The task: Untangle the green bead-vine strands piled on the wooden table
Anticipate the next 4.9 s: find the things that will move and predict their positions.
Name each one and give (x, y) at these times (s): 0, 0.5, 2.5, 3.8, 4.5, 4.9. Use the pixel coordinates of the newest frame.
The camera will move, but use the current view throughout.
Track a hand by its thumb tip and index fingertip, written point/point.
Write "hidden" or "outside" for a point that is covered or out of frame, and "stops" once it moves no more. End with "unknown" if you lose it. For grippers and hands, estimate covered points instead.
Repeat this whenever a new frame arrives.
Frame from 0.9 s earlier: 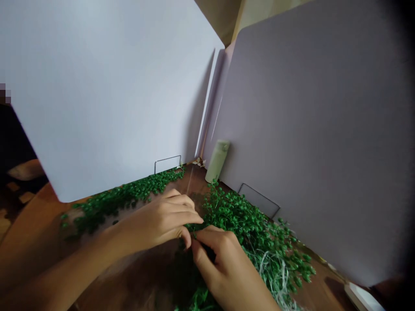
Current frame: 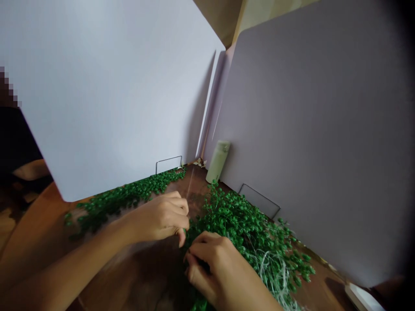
tangled bunch of green bead vines: (246, 251) (244, 249) (208, 242) (217, 247) (238, 256) (242, 253)
left hand: (189, 226)/(177, 241) (164, 185)/(163, 197) (193, 235)/(197, 235) (194, 228)/(192, 227) (171, 183)/(178, 183) (189, 219)/(196, 222)
right hand: (190, 266)/(196, 285) (181, 296)/outside unknown

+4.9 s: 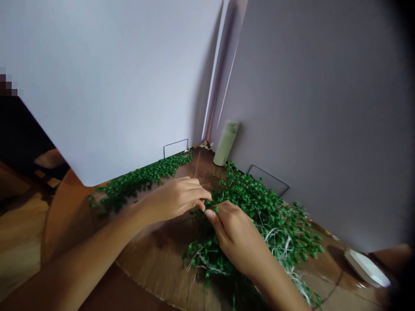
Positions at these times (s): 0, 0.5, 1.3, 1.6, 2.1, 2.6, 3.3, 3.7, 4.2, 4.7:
tangled bunch of green bead vines: (256, 229) (258, 233) (255, 233) (246, 228) (221, 216) (244, 233) (252, 230) (253, 231) stops
small green bead: hidden hidden hidden hidden hidden hidden hidden hidden (208, 204) (144, 137)
left hand: (204, 201)/(211, 203) (207, 203)/(214, 203) (208, 197)/(208, 200) (192, 175)/(192, 178) (192, 175)/(191, 173) (220, 219)/(220, 218) (216, 207)/(219, 207) (210, 202)/(210, 206) (211, 203)/(206, 208) (142, 140)/(141, 130)
right hand: (207, 212)/(213, 228) (211, 208)/(212, 215) (215, 209)/(215, 217) (216, 212)/(218, 222) (251, 196)/(248, 187) (241, 232)/(248, 195) (212, 216)/(209, 212) (210, 215)/(205, 218) (211, 217)/(210, 229) (211, 223)/(210, 236)

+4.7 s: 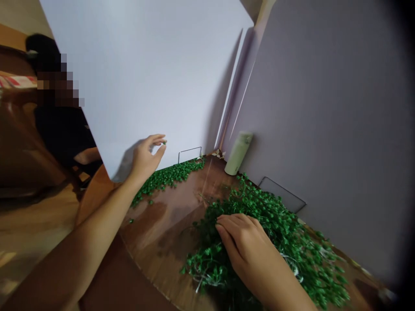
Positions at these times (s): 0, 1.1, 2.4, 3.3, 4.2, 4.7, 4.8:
tangled bunch of green bead vines: (263, 244) (262, 243) (268, 247) (260, 243) (260, 251) (260, 247) (261, 246)
left hand: (163, 145)/(163, 137) (212, 202)/(210, 209) (215, 208)/(218, 198) (214, 204)/(214, 201) (215, 205)/(220, 206) (215, 204)/(214, 205) (214, 203)/(212, 205)
right hand: (219, 227)/(218, 241) (231, 213)/(232, 231) (245, 207)/(250, 232) (239, 210)/(243, 232) (214, 226)/(217, 233) (215, 228)/(218, 238) (215, 228)/(218, 239)

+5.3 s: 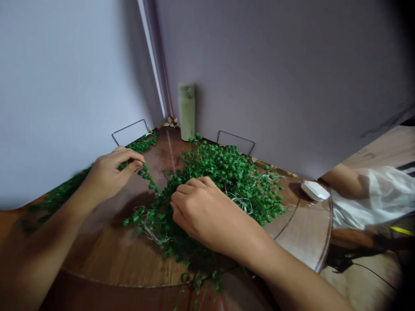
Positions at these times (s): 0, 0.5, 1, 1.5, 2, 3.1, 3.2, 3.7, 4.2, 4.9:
tangled bunch of green bead vines: (214, 199) (213, 203) (211, 201) (211, 201) (211, 200) (213, 202) (213, 202) (193, 185) (195, 196) (201, 202)
left hand: (143, 162)/(143, 165) (163, 184)/(167, 184) (158, 178)/(161, 176) (159, 179)/(161, 178) (156, 177)/(157, 181) (165, 174)/(162, 180) (161, 169)/(157, 177) (115, 144)/(118, 146) (163, 172)/(162, 175) (162, 180)/(165, 181)
right hand: (172, 205)/(182, 215) (166, 191)/(166, 182) (170, 191)/(169, 189) (164, 195)/(172, 195) (166, 199)/(176, 208) (174, 192)/(180, 201) (173, 197)/(181, 206) (144, 227)/(157, 223) (178, 210)/(155, 164) (164, 196)/(168, 184)

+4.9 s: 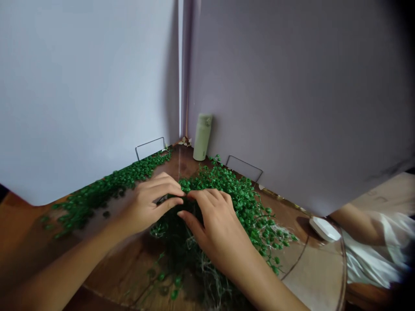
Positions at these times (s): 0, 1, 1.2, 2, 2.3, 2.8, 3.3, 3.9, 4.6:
tangled bunch of green bead vines: (214, 223) (212, 222) (214, 222) (209, 221) (208, 222) (206, 222) (207, 224) (204, 224) (204, 226)
small green bead: hidden (174, 203) (179, 210) (106, 143) (113, 143) (118, 144) hidden hidden hidden
left hand: (182, 196)/(184, 198) (172, 202)/(177, 201) (175, 212)/(179, 213) (109, 142)/(100, 138) (113, 144)/(107, 135) (114, 146)/(111, 138) (120, 150)/(119, 139) (162, 193)/(166, 193) (180, 209)/(179, 214)
right hand: (181, 212)/(185, 201) (171, 224)/(180, 187) (167, 234)/(173, 190) (158, 253)/(163, 255) (164, 238)/(162, 245) (163, 238)/(159, 239) (160, 244)/(162, 235) (164, 234)/(170, 207) (183, 212)/(186, 207)

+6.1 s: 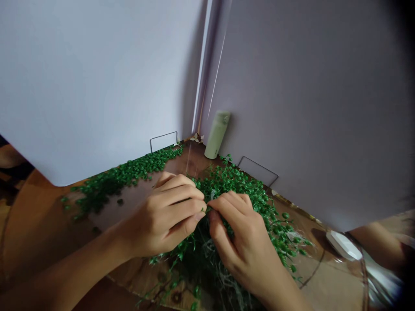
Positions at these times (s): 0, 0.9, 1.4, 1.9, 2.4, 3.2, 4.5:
left hand: (199, 207)/(203, 216) (200, 205)/(199, 216) (197, 192)/(194, 200) (204, 201)/(200, 208) (200, 196)/(200, 202) (203, 202)/(207, 191) (202, 206)/(204, 212)
right hand: (212, 214)/(209, 227) (212, 215)/(218, 231) unknown

